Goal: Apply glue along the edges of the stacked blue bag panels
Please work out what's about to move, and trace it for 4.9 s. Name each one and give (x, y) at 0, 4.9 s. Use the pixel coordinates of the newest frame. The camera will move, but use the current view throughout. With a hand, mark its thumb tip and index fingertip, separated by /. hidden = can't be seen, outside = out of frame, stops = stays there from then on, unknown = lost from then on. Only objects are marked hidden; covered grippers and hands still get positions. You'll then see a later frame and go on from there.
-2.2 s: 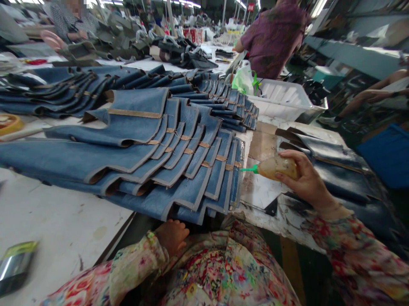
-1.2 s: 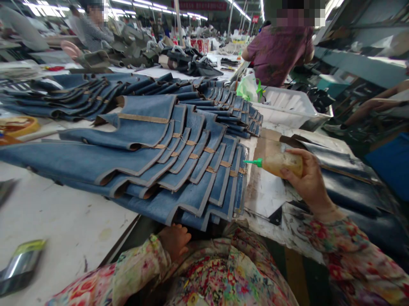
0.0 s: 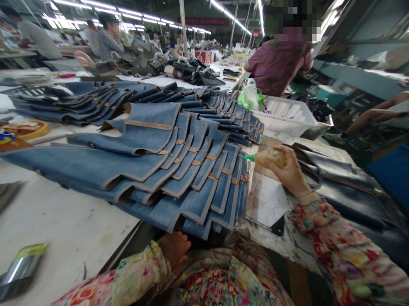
amber glue bottle with green nozzle: (269, 158) (266, 207)
left hand: (185, 260)/(186, 252) outside
right hand: (267, 163)/(274, 150) (268, 214)/(271, 193)

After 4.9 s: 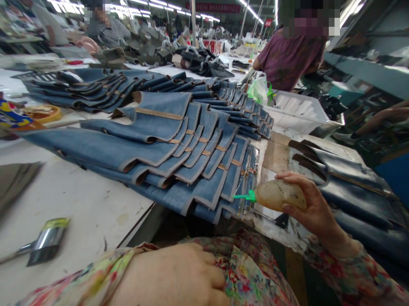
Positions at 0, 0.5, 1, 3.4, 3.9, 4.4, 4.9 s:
amber glue bottle with green nozzle: (277, 196) (273, 175) (274, 172) (267, 153) (268, 156) (265, 179) (266, 179)
left hand: outside (203, 270)/(205, 261) (201, 256)/(204, 248) (195, 250)/(201, 238) unknown
right hand: (279, 203)/(284, 183) (271, 185)/(280, 168) (271, 179)/(280, 162) (268, 146)/(269, 141) (269, 153)/(270, 146) (266, 176)/(263, 165) (268, 182)/(268, 165)

